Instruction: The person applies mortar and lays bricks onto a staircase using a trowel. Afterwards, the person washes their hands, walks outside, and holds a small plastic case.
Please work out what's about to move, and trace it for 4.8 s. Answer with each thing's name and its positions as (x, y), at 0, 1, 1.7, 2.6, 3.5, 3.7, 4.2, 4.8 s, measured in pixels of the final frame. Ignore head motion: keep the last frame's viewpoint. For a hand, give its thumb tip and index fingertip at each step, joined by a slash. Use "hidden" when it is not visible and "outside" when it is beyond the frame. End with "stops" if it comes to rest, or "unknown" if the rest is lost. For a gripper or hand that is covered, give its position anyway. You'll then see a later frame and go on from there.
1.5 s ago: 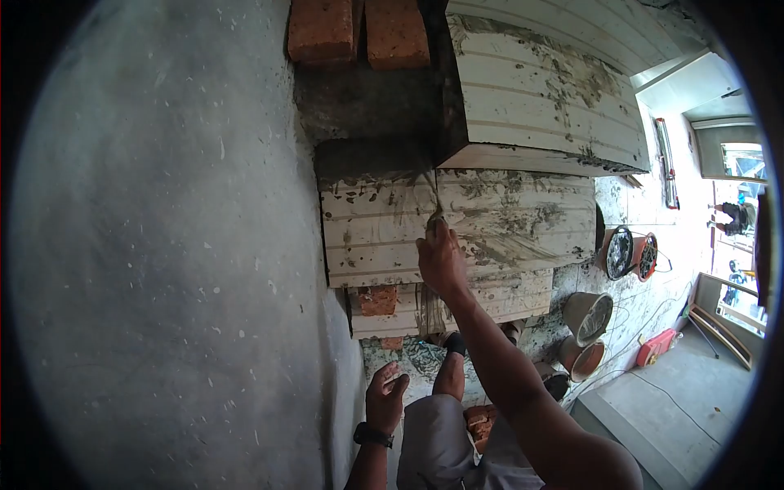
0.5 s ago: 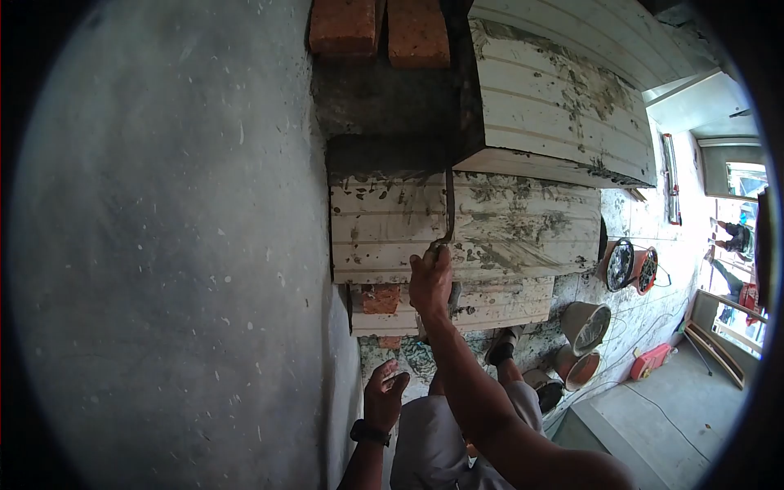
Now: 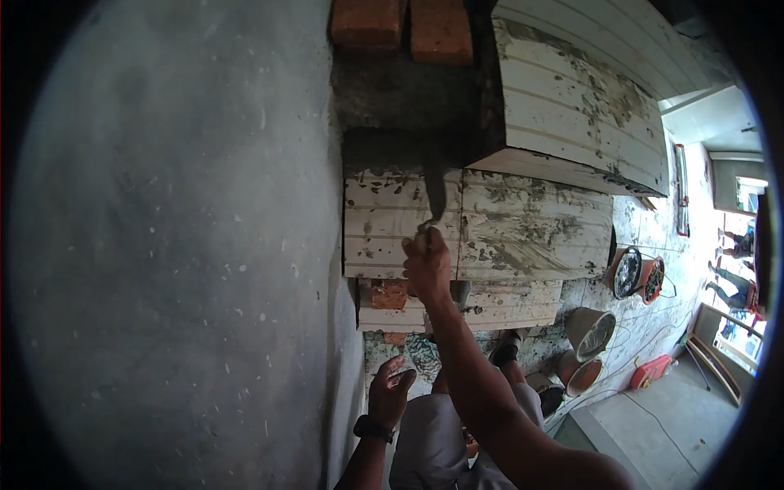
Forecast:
steel trowel with wooden handle: (436, 206) (369, 202) (382, 172) (445, 202) (554, 52) stops
red clay brick: (366, 13) (366, 13) (366, 13) (366, 13) (366, 13) (366, 13) outside outside
left hand: (412, 373)/(401, 357) (409, 372)/(398, 358) (411, 371)/(400, 356) (447, 381)/(424, 354) (400, 12)/outside (401, 11)/(364, 5) (392, 6)/(361, 2) (397, 29)/(363, 12)
right hand: (407, 242)/(415, 238) (341, 229)/(344, 231) (381, 218)/(391, 204) (445, 267)/(455, 247) (570, 100)/(583, 91) (568, 102)/(580, 90) (567, 97)/(576, 82) (565, 99)/(574, 85)

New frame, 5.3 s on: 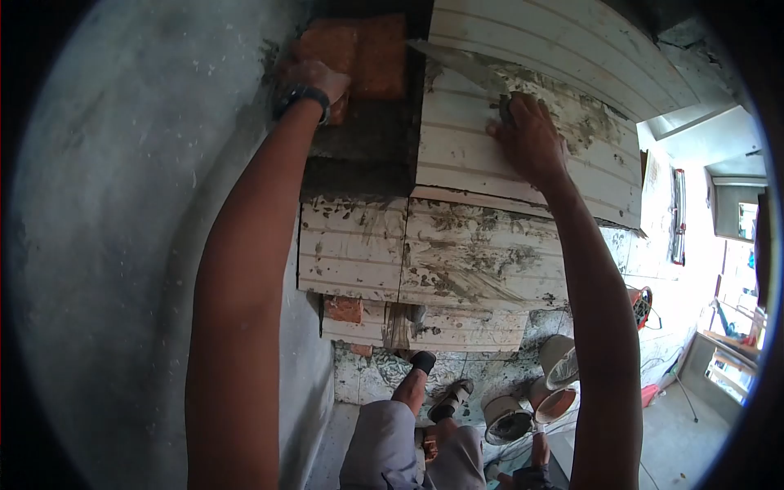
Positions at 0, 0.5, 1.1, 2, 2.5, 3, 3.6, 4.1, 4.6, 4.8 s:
red clay brick: (326, 64) (333, 172) (345, 162) (346, 163) (347, 168) stops
left hand: (340, 79)/(295, 52) (323, 165)/(318, 157) (339, 157)/(339, 159) (343, 158)/(334, 159) (344, 158)/(332, 158) (345, 158)/(330, 158) (348, 163)/(331, 161) (347, 161)/(332, 160) (345, 161)/(341, 160) (346, 161)/(342, 160)

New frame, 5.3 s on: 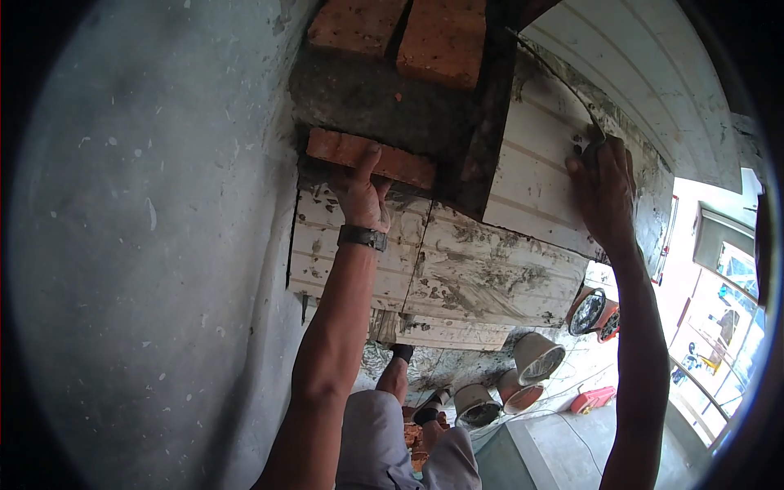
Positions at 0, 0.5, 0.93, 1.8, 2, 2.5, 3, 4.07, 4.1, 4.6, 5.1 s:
steel trowel with wooden handle: (583, 102) (582, 102) (581, 101) (581, 103) (583, 108) (580, 101) hidden (497, 435) (494, 435) (483, 425) (482, 425)
red clay brick: (371, 158) (371, 158) (371, 158) (369, 158) (368, 165) (376, 320) (417, 411) (521, 424) (522, 424) (510, 388) (506, 381)
left hand: (376, 152)/(358, 141) (370, 152)/(361, 144) (370, 151)/(362, 143) (372, 153)/(362, 148) (365, 157)/(362, 150) (378, 324)/(362, 303) (416, 415)/(413, 391) (525, 426)/(520, 417) (526, 427)/(522, 418) (514, 391)/(510, 385) (508, 387)/(511, 376)
right hand: (577, 162)/(592, 153) (575, 163)/(592, 153) (575, 161)/(592, 150) (573, 162)/(589, 149) (576, 163)/(590, 150) (577, 159)/(593, 141) (594, 181)/(611, 152) (496, 436)/(489, 438) (493, 436)/(486, 437) (489, 424)/(487, 421) (490, 426)/(488, 423)

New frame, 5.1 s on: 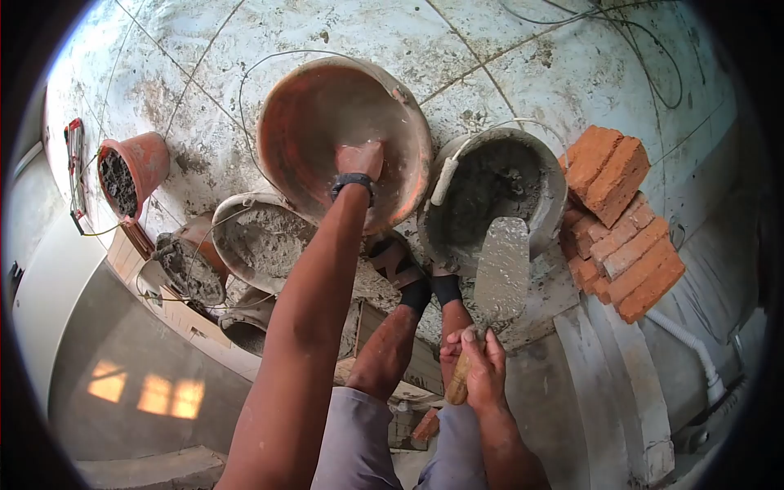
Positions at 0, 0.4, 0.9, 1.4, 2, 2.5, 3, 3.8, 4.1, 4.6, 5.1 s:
steel trowel with wooden handle: (496, 289) (505, 277) (549, 267) (503, 259) (481, 240) (501, 237) (524, 268) (531, 301) (543, 316) (497, 230) (498, 235)
red clay brick: (375, 159) (360, 153) (355, 188) (398, 229) (406, 272) (451, 311) (497, 303) (482, 269) (473, 263) (472, 290) (459, 302)
left hand: (376, 136)/(357, 141) (374, 135)/(366, 144) (358, 183)/(364, 174) (398, 229)/(402, 207) (401, 277)/(410, 252) (434, 316)/(450, 290) (462, 285)/(494, 268) (463, 245)/(480, 241) (446, 244)/(466, 235) (442, 277)/(464, 262) (421, 291)/(450, 273)
right hand: (468, 333)/(464, 332) (472, 320)/(483, 317) (542, 297)/(549, 294) (494, 291)/(503, 290) (473, 283)/(484, 274) (501, 273)/(500, 260) (532, 333)/(540, 301) (541, 369)/(551, 337) (551, 386)/(565, 355) (499, 268)/(496, 250) (514, 280)/(502, 261)

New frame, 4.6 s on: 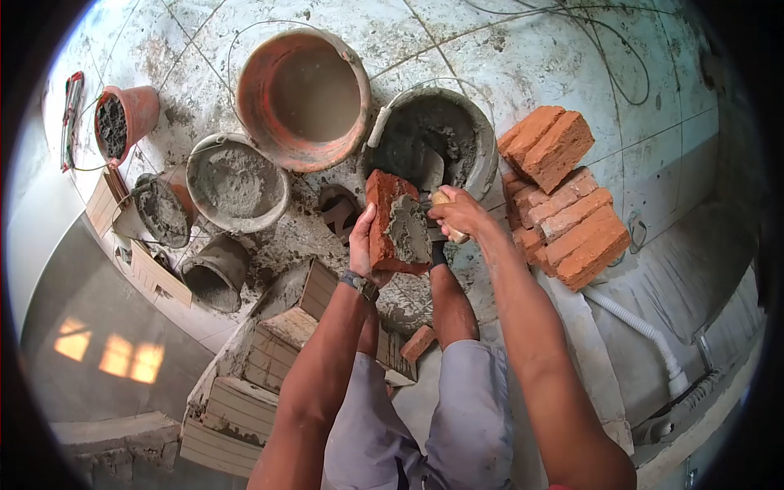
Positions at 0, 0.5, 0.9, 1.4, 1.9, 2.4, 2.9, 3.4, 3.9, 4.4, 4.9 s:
steel trowel with wooden handle: (432, 181) (432, 185) (457, 200) (456, 231) (453, 257) (471, 223) (449, 199) (467, 220) (474, 219) (448, 189) (448, 189)
red clay brick: (398, 223) (386, 235) (406, 222) (412, 211) (407, 209) (410, 207) (403, 213) (410, 207) (401, 215) (359, 304) (307, 433)
left hand: (370, 206)/(394, 199) (351, 218)/(380, 208) (378, 201)/(403, 195) (387, 184)/(412, 183) (391, 186)/(419, 183) (378, 185)/(406, 179) (371, 194)/(401, 186) (376, 189)/(406, 182) (361, 204)/(398, 191) (305, 313)/(361, 268) (313, 440)/(315, 427)
right hand: (430, 213)/(430, 200) (443, 224)/(435, 209) (486, 250)/(484, 221) (475, 287)/(478, 255) (452, 328)/(463, 291) (475, 294)/(487, 256) (472, 251)/(468, 211) (474, 287)/(484, 251) (483, 276)/(489, 243) (477, 233)/(485, 210) (322, 224)/(319, 190)

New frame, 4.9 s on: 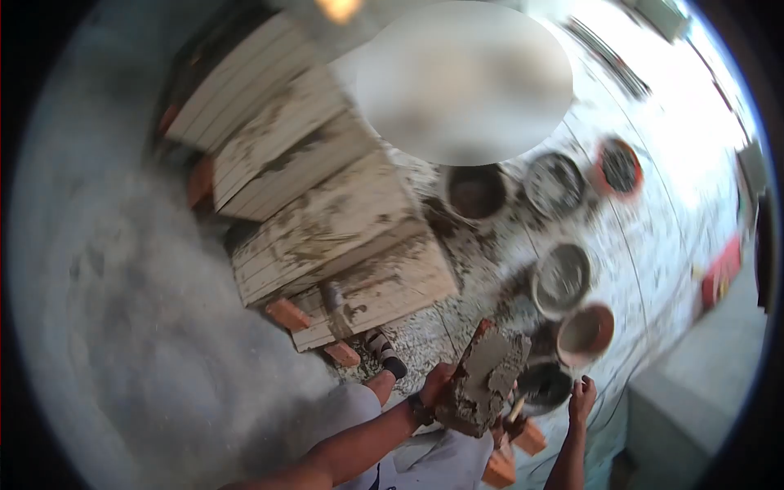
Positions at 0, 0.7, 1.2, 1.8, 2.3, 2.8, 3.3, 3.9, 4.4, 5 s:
red clay brick: (483, 377) (245, 306) (227, 251) (236, 227) (239, 227) (256, 226) (238, 226) stops
left hand: (451, 372)/(466, 373) (232, 319)/(244, 303) (217, 255)/(229, 243) (226, 219)/(241, 231) (228, 218)/(243, 236) (250, 230)/(255, 233) (232, 221)/(245, 226) (227, 218)/(239, 224) stops
right hand: (578, 381)/(583, 376) (219, 160)/(225, 140) (224, 158)/(230, 136) stops

